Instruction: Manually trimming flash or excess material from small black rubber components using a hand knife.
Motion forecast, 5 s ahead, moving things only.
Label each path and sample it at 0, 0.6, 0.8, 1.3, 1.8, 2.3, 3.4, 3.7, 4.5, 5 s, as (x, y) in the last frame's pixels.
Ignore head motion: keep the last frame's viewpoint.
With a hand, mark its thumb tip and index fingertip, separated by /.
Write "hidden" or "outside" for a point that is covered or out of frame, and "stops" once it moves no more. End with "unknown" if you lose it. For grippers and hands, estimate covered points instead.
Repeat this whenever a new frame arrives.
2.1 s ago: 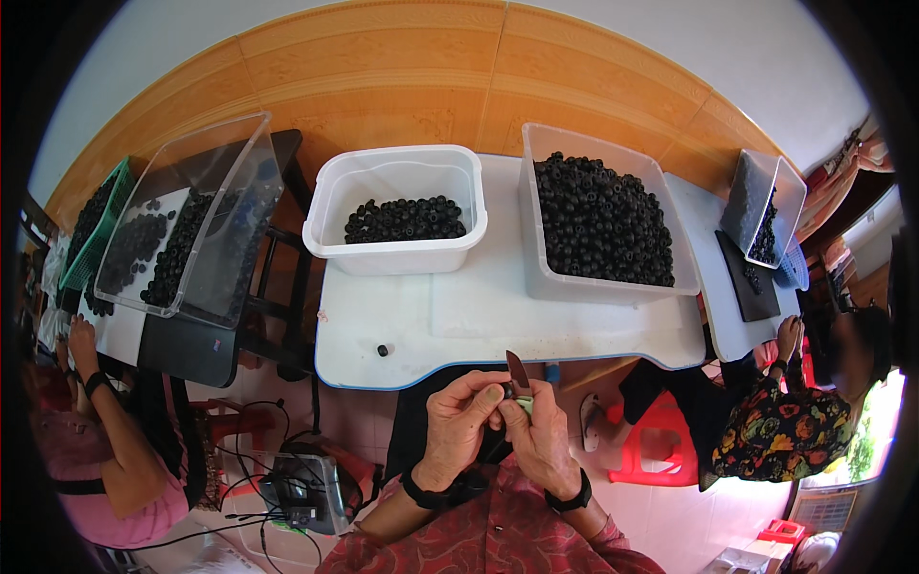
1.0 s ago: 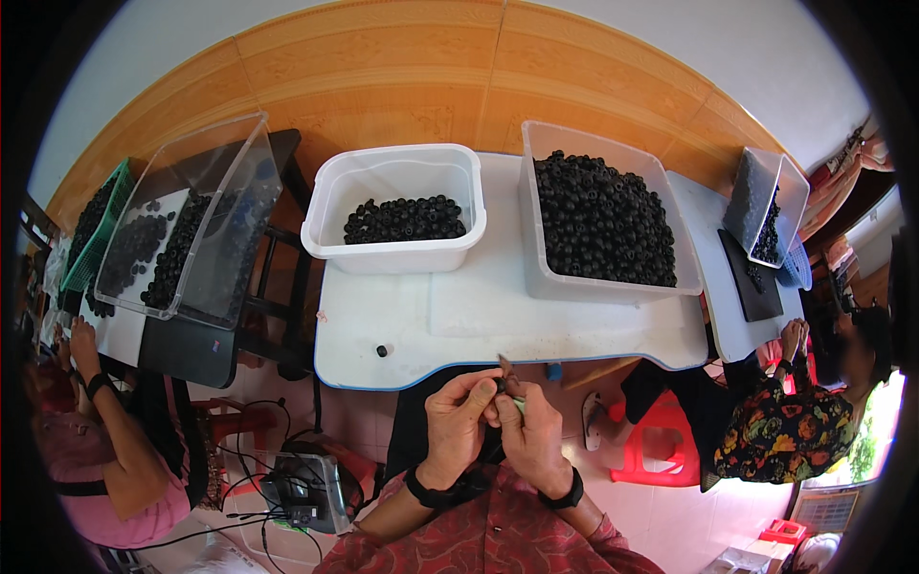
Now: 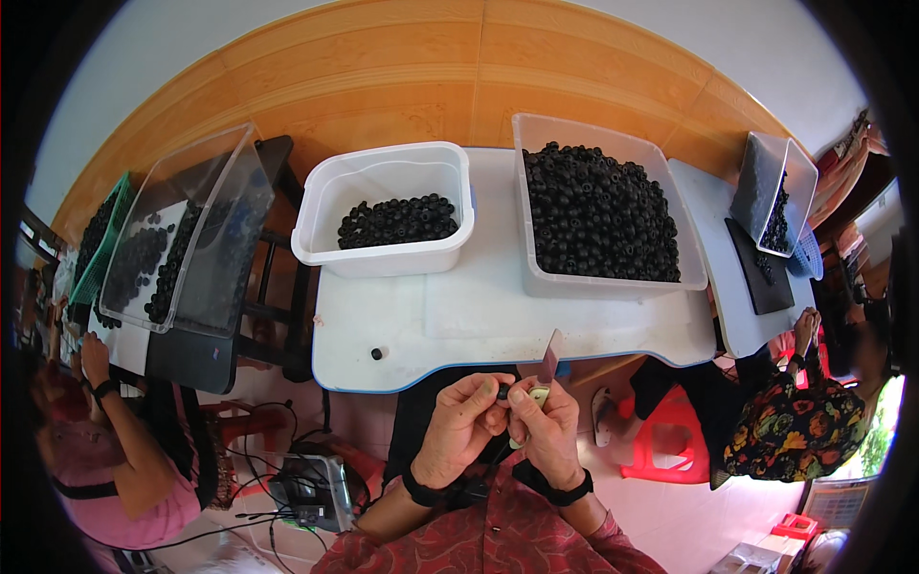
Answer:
small knife with pale green handle: (541, 389) (550, 387) (551, 387) (549, 383) (557, 383) (563, 379) (561, 378) (557, 380) stops
small black rubber ring: hidden hidden hidden hidden hidden hidden (539, 347) (528, 358) (535, 374) (537, 382)
left hand: (486, 383)/(507, 380) (496, 385)/(513, 373) (503, 385)/(517, 372) (494, 367)/(506, 356) (425, 215)/(407, 203) (551, 248)/(547, 250) (536, 362)/(544, 334) (524, 362)/(534, 344) (532, 384)/(538, 358) (535, 394)/(541, 371)
right hand: (521, 390)/(514, 393) (526, 396)/(521, 387) (529, 394)/(523, 386) (524, 390)/(521, 383) (537, 382)/(533, 379) (543, 377)/(540, 375) (540, 380)/(536, 366) (539, 380)/(532, 377) (547, 391)/(548, 389) (547, 391)/(546, 390)

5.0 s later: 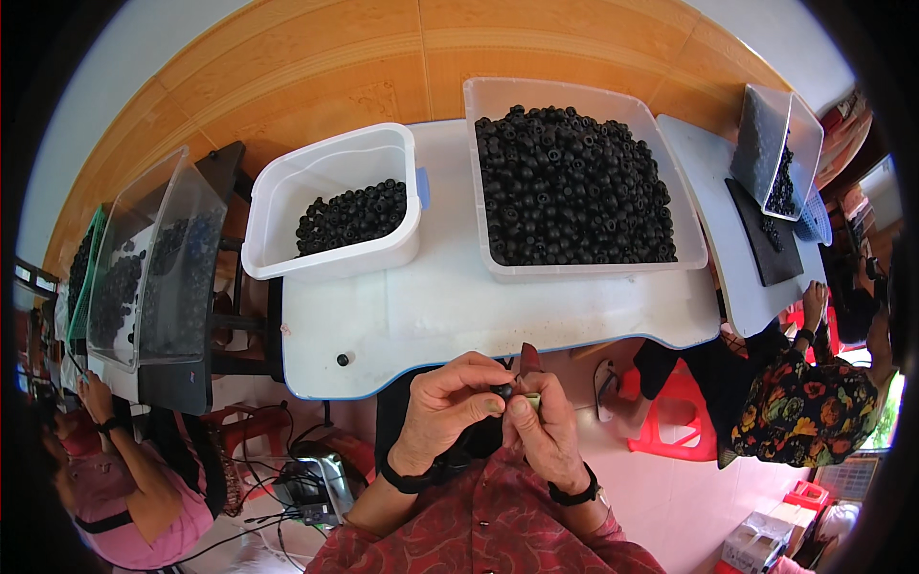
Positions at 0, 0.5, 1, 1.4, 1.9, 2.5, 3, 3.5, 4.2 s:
small knife with pale green handle: (530, 390) (526, 394) (520, 392) (517, 394) (514, 395) (510, 390) (506, 389) (508, 391) (510, 396)
left hand: (502, 403)/(508, 377) (502, 406)/(508, 377) (500, 405)/(502, 377) (495, 402)/(498, 378) (493, 398)/(495, 377) (490, 392)/(489, 375) (488, 392)/(490, 377) (490, 401)/(493, 383) (487, 406)/(489, 390)
right hand: (516, 399)/(518, 395) (512, 401)/(517, 398) (507, 401)/(507, 396) (500, 402)/(503, 394) (499, 398)/(506, 391) (496, 395)/(504, 392) (499, 396)/(503, 390) (500, 397)/(503, 391) (495, 404)/(505, 395)

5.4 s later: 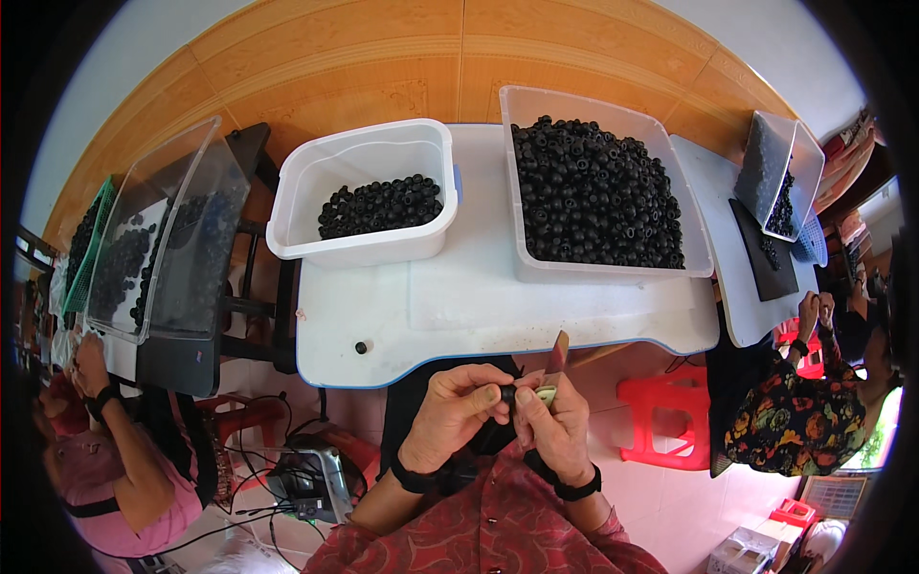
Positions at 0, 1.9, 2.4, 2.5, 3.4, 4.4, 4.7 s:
small knife with pale green handle: (549, 386) (526, 396) (540, 400) (548, 395) (531, 398) (510, 405) (511, 405)
right hand: (525, 392)/(522, 387) (501, 403)/(516, 394) (517, 397)/(520, 394) (522, 396)/(524, 391) (515, 395)/(528, 383) stops

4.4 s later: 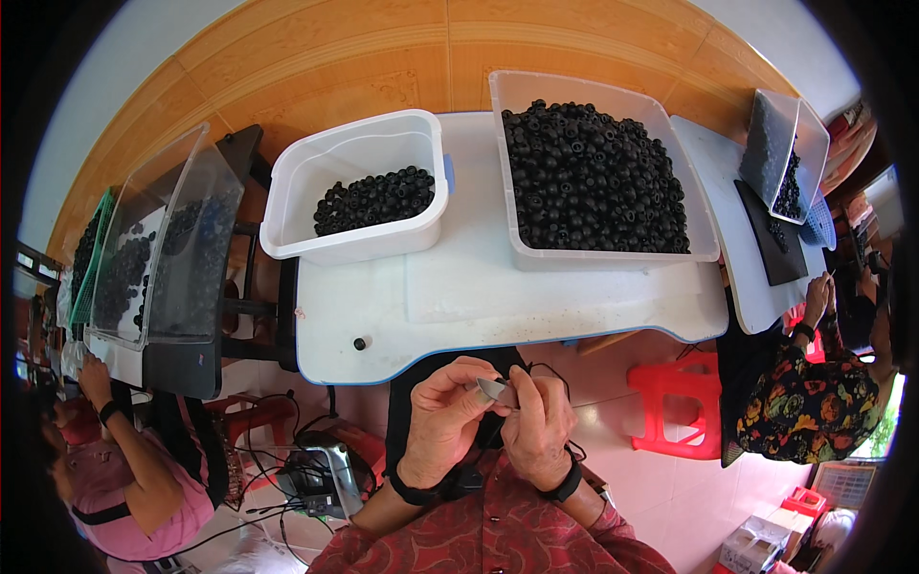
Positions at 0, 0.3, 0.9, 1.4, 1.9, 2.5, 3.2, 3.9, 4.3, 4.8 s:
small knife with pale green handle: (510, 399) (511, 399) (506, 400) (542, 385) (526, 398) (501, 402) (510, 373) (519, 402) (529, 384) (522, 384)
small black rubber ring: (500, 383) (500, 382) (501, 389) (501, 394) (493, 394) (489, 392) (484, 419) (479, 386) stops
left hand: (484, 394)/(488, 375) (487, 396)/(488, 376) (482, 405)/(483, 392) (491, 400)/(492, 388) (479, 400)/(483, 383) (476, 400)/(476, 385) (469, 421)/(472, 409) (471, 391)/(469, 377) (464, 385)/(470, 369) (466, 385)/(474, 364)
right hand: (518, 393)/(519, 368) (515, 393)/(519, 368) (508, 388)/(515, 368) (518, 389)/(514, 380) (506, 396)/(509, 382) (503, 402)/(508, 378) (510, 387)/(514, 371) (489, 396)/(494, 383) (497, 394)/(511, 382) (501, 392)/(514, 379)

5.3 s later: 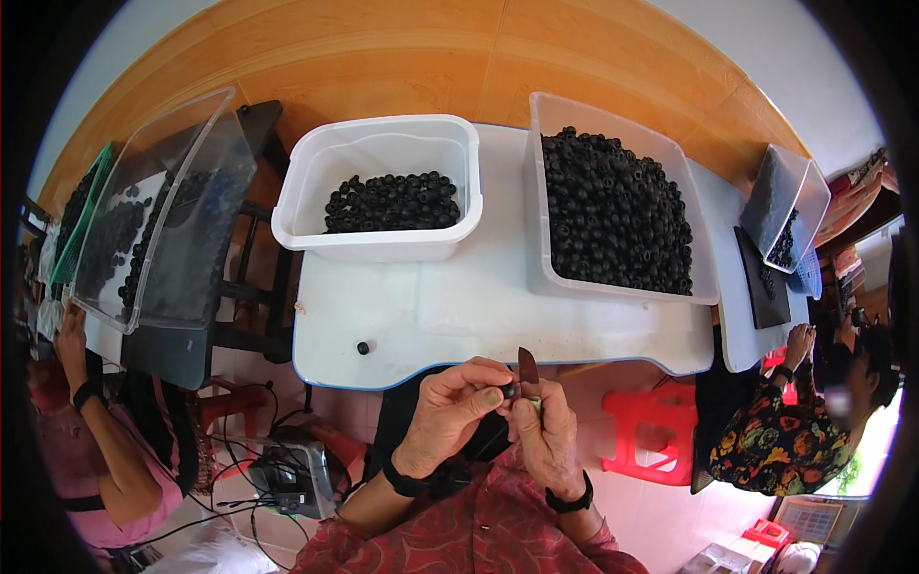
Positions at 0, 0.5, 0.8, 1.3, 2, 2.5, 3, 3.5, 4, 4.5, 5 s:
small knife with pale green handle: (531, 395) (535, 391) (535, 395) (532, 397) (537, 399) (534, 398) (557, 397) (557, 401) (560, 401) (556, 403) (554, 406)
right hand: (520, 402)/(521, 390) (520, 397)/(525, 386) (517, 401)/(526, 388) (514, 398)/(527, 392) (513, 401)/(526, 392) (513, 401)/(523, 393) (535, 399)/(532, 398) (532, 406)/(528, 403) (533, 405)/(531, 399) (527, 409)/(530, 400) (526, 408)/(527, 408)

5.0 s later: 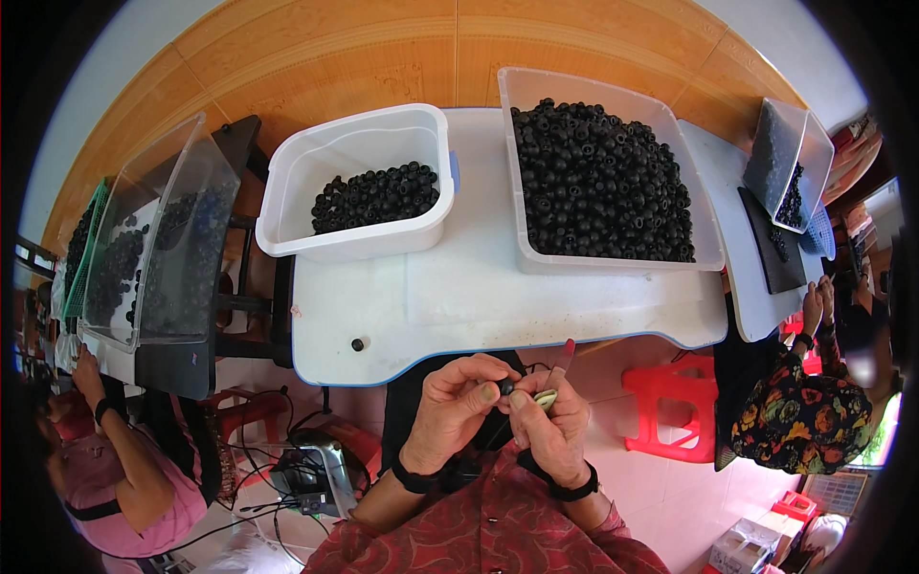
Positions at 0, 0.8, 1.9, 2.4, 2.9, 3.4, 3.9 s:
small knife with pale green handle: (549, 392) (525, 412) (529, 397) (522, 387) (519, 386) (516, 386) (534, 388)
right hand: (519, 395)/(521, 396) (502, 397)/(509, 381) (501, 406)/(524, 384) (501, 394)/(521, 379) (499, 391)/(515, 380) (499, 390)/(511, 388) (513, 388)/(515, 388)

